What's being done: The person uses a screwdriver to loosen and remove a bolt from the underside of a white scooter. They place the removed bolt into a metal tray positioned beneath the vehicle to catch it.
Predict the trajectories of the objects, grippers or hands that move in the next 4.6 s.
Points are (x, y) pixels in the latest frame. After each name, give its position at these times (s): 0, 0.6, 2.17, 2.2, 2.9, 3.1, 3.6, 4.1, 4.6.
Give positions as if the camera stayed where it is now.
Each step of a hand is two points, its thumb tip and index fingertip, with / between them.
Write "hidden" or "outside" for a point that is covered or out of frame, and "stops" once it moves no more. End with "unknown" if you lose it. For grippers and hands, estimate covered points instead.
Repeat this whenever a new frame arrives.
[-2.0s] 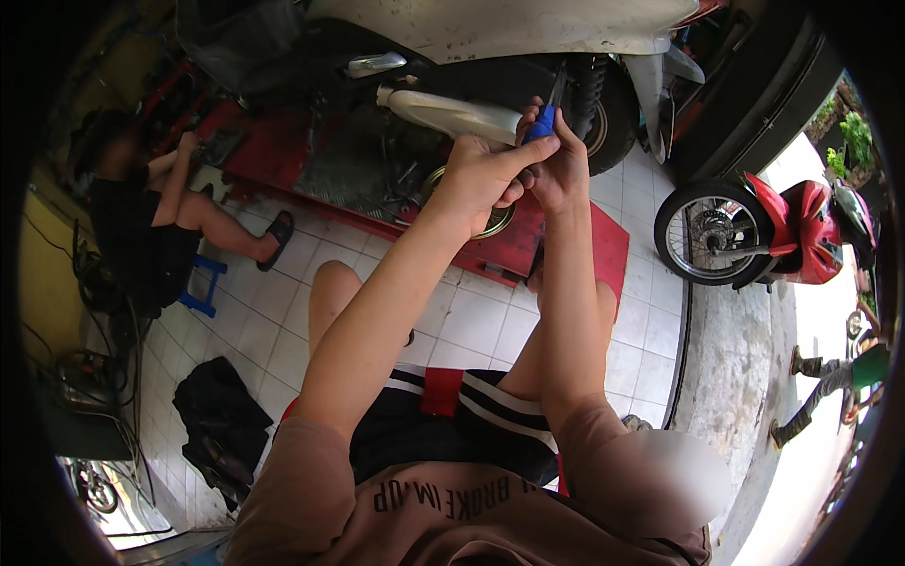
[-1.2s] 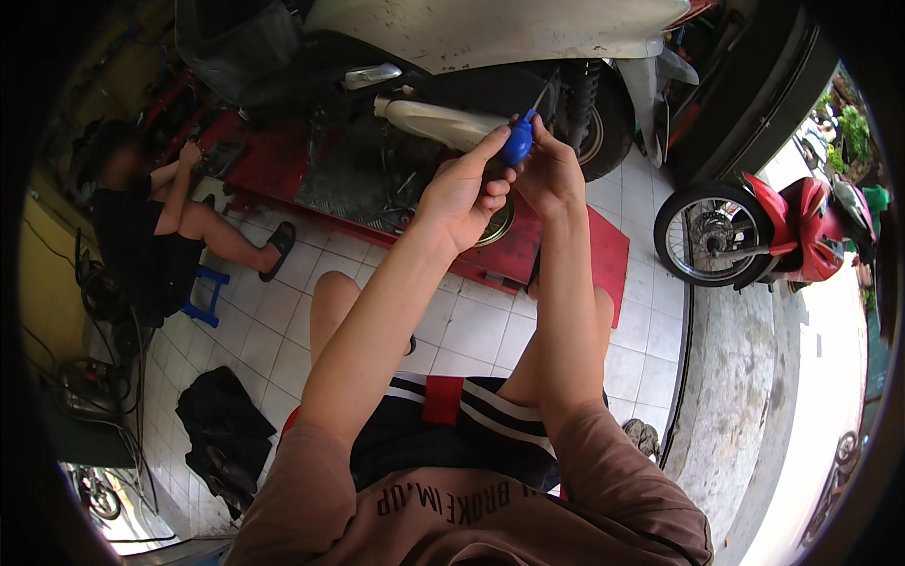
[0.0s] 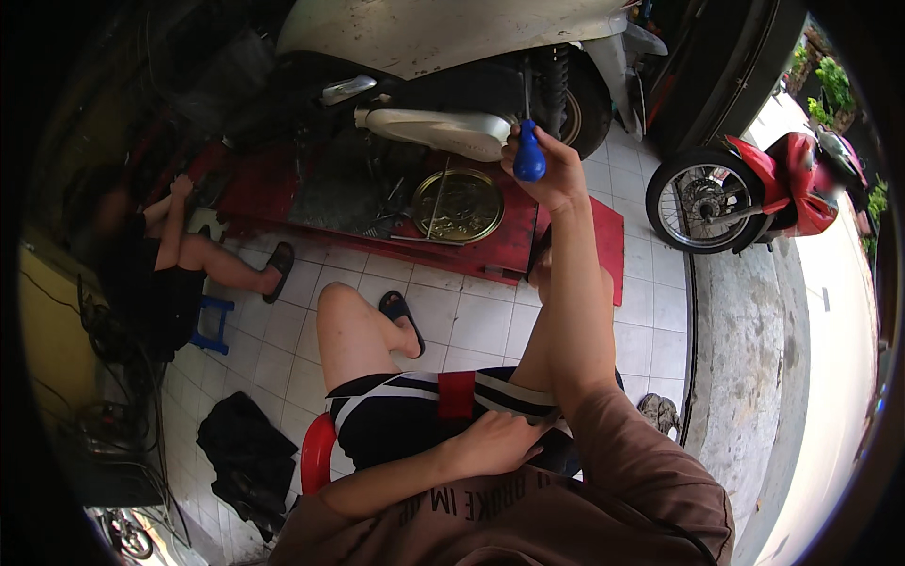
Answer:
blue-handled screwdriver: (529, 139) (544, 136) (564, 206) (560, 206) (520, 198) (507, 201) (512, 200) (482, 226) (458, 245)
left hand: (535, 448)/(559, 406) (548, 447)/(566, 422) (465, 238)/(466, 241) (464, 233)/(465, 236) (401, 173)/(412, 174) (405, 174)/(415, 176) (407, 175)/(418, 174) (402, 173)/(407, 174) (397, 163)/(399, 163)
right hand: (539, 127)/(516, 128) (557, 126)/(531, 124) (574, 208)/(572, 207) (571, 207)/(570, 207) (524, 200)/(525, 200) (522, 202)/(525, 201) (526, 201)/(527, 199) (492, 237)/(491, 221) (468, 261)/(463, 244)

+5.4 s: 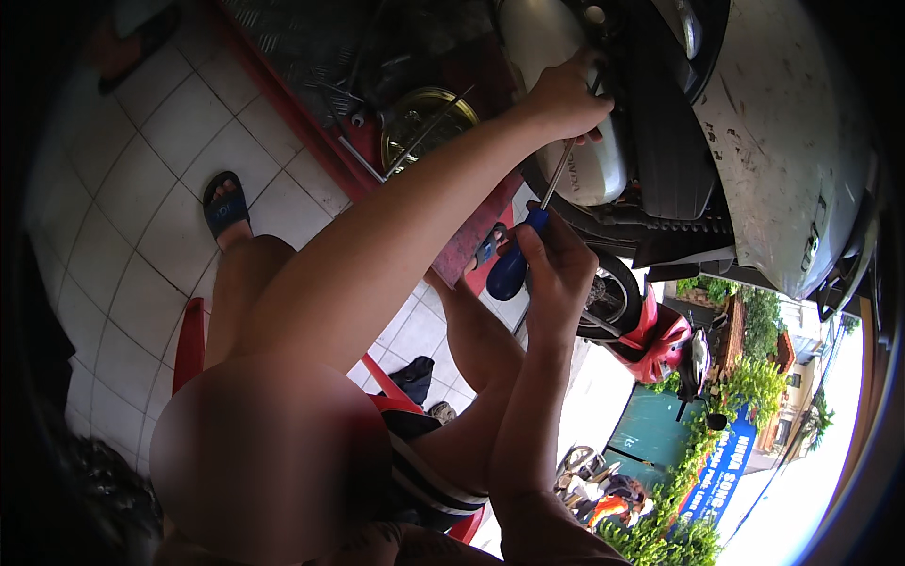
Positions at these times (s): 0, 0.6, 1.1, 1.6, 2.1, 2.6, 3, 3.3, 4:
blue-handled screwdriver: (536, 221) (541, 215) (533, 172) (520, 114) (544, 135) (538, 131) (536, 113) (533, 129) (535, 122)
left hand: (609, 106)/(605, 68) (613, 103)/(611, 62) (547, 62)/(532, 71) (490, 150)/(442, 183) (530, 191)/(492, 166) (519, 188)/(521, 127) (517, 173)/(477, 169) (491, 183)/(491, 133) (518, 161)/(487, 150)
right hand: (526, 225)/(525, 214) (526, 224)/(537, 203) (560, 174)/(526, 136) (542, 117)/(513, 84) (575, 126)/(535, 99) (570, 118)/(533, 95) (573, 112)/(532, 84) (567, 104)/(527, 89) (568, 106)/(532, 86)

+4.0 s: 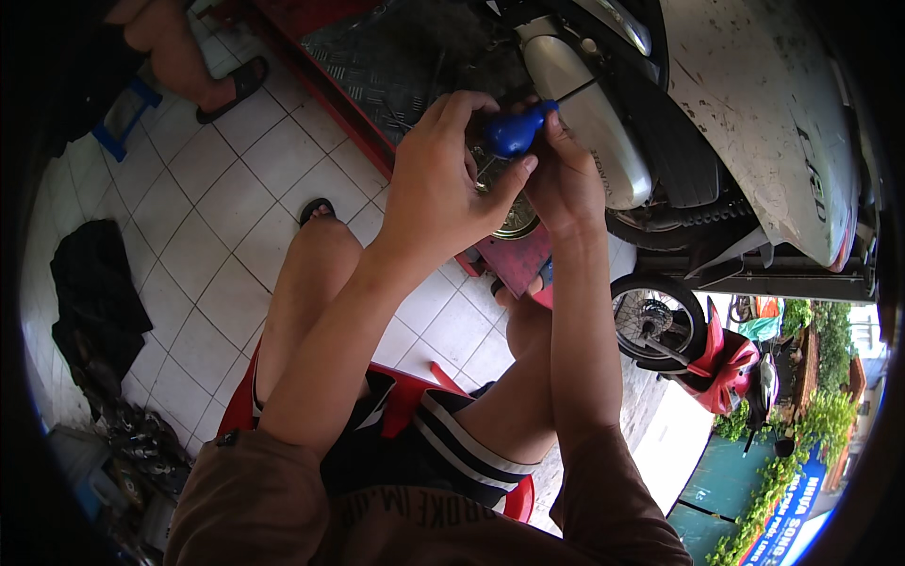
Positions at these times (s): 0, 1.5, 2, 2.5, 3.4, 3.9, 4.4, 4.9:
blue-handled screwdriver: (532, 120) (528, 128) (534, 113) (537, 114) (516, 116) (529, 99) (520, 110) (534, 106)
left hand: (516, 138)/(500, 137) (517, 157)/(504, 131) (496, 103)/(503, 165) (484, 133)/(476, 120) (502, 144)/(483, 139) (495, 100)/(516, 159) (502, 145)/(488, 142) (515, 122)/(510, 153)
right hand: (556, 109)/(533, 102) (559, 108)/(532, 104) (558, 101)/(532, 88) (553, 94)/(536, 97) (541, 94)/(517, 104) (551, 96)/(528, 84) (544, 99)/(520, 97) (555, 102)/(530, 93)

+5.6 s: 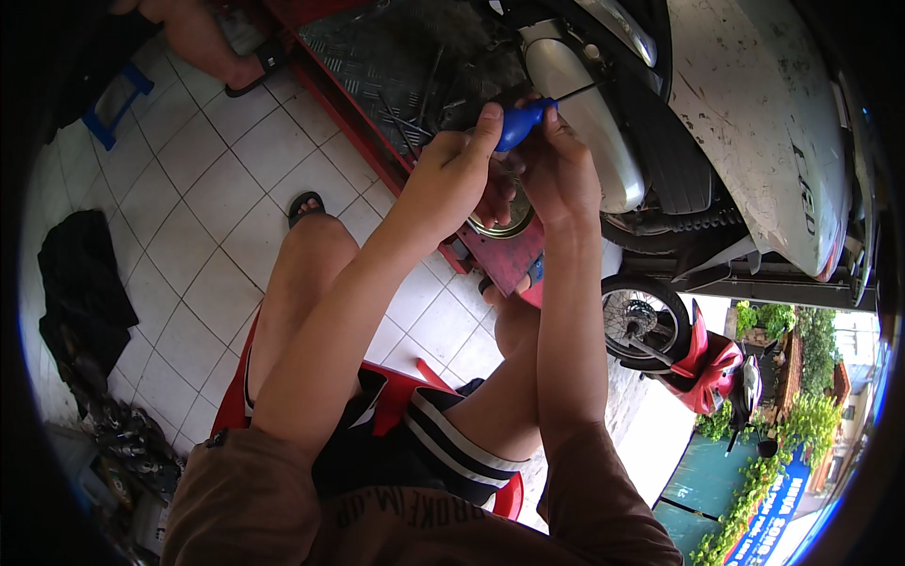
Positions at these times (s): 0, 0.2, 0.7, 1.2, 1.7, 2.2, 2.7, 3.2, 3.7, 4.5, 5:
blue-handled screwdriver: (533, 113) (532, 115) (534, 120) (534, 114) (552, 121) (545, 116) (549, 119) (543, 117) (546, 119) (537, 118) (546, 113)
left hand: (512, 121)/(516, 168) (500, 106)/(517, 153) (514, 153)/(507, 116) (497, 103)/(511, 155) (528, 146)/(526, 117) (509, 103)/(521, 139) (532, 149)/(524, 116) (528, 128)/(497, 166) (537, 150)/(512, 122) (525, 137)/(496, 148) (532, 126)/(500, 164)
right hand: (554, 107)/(531, 96) (555, 111)/(530, 98) (557, 109)/(538, 108) (555, 109)/(534, 101) (582, 105)/(556, 103) (567, 108)/(553, 101) (573, 107)/(551, 108) (564, 112)/(549, 101) (565, 108)/(550, 105) (558, 113)/(541, 107) (562, 105)/(551, 102)

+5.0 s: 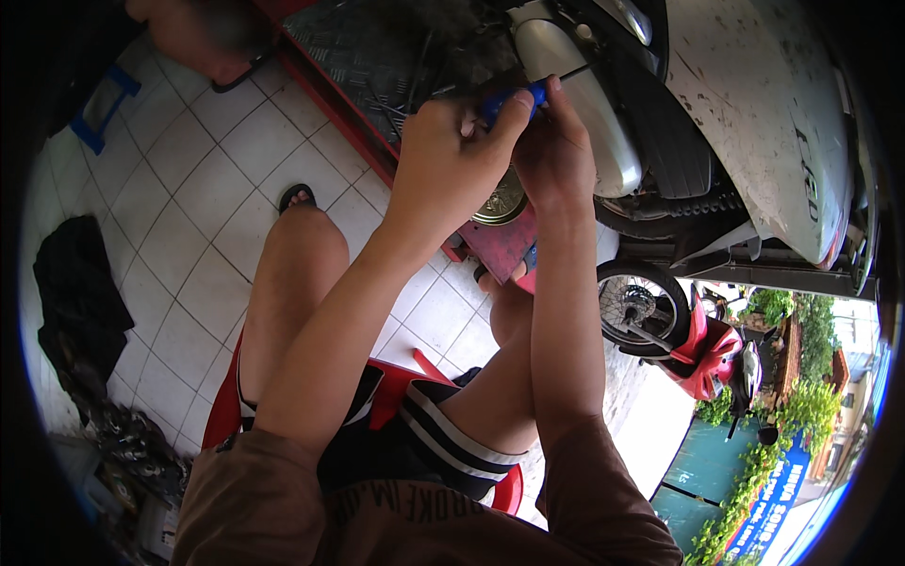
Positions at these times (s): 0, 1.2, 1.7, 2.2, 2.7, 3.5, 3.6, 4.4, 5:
blue-handled screwdriver: (536, 92) (521, 117) (539, 231) (521, 221) (520, 237) stops
left hand: (521, 106)/(489, 147) (519, 152)/(479, 171) (456, 282)/(430, 262) (520, 263)/(511, 248) (521, 264)/(510, 261) (520, 264)/(514, 259) (521, 265)/(513, 261) (524, 266)/(499, 275) (521, 263)/(499, 272)
right hand: (553, 84)/(541, 82) (544, 104)/(514, 100) (533, 234)/(536, 231) (526, 219)/(525, 218) (527, 230)/(532, 228) stops

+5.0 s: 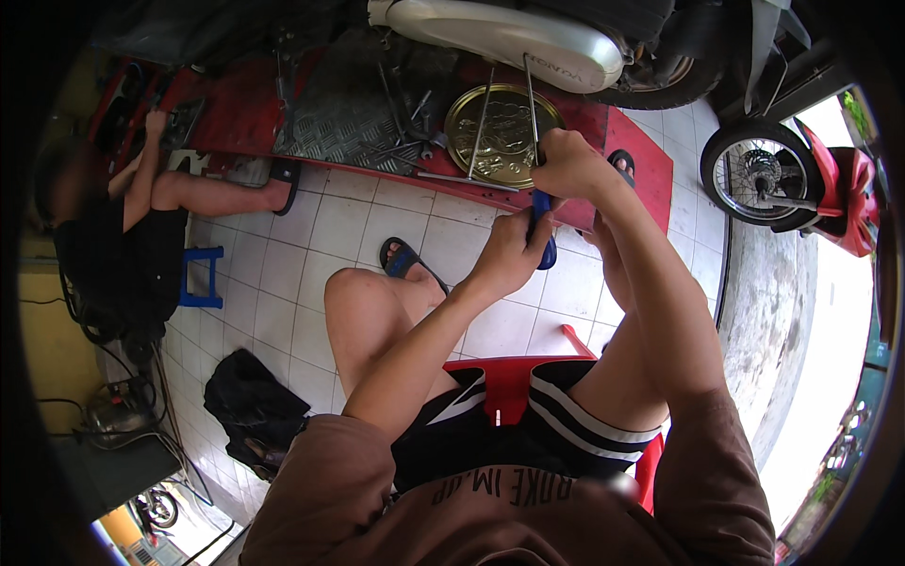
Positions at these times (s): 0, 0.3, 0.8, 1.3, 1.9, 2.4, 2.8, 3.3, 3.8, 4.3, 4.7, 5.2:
blue-handled screwdriver: (539, 191) (539, 192) (539, 193) (541, 193) (541, 194) (541, 195) (543, 195) (542, 196) (543, 195) (540, 196) (560, 228) (580, 210)
left hand: (550, 215)/(541, 233) (550, 214)/(541, 233) (549, 216)/(540, 233) (552, 217)/(542, 235) (551, 216)/(540, 235) (552, 218)/(540, 237) (552, 219)/(541, 238) (553, 218)/(541, 238) (553, 218)/(539, 239) (551, 218)/(537, 240) (574, 249)/(550, 274) (535, 254)/(514, 251)
right hand: (541, 172)/(553, 171) (538, 172)/(552, 166) (539, 173)/(552, 169) (540, 172)/(551, 169) (541, 173)/(551, 170) (542, 172)/(552, 169) (542, 174)/(551, 171) (542, 173)/(551, 174) (542, 174)/(552, 174) (541, 175)/(551, 169) (553, 204)/(557, 204) (573, 182)/(583, 188)

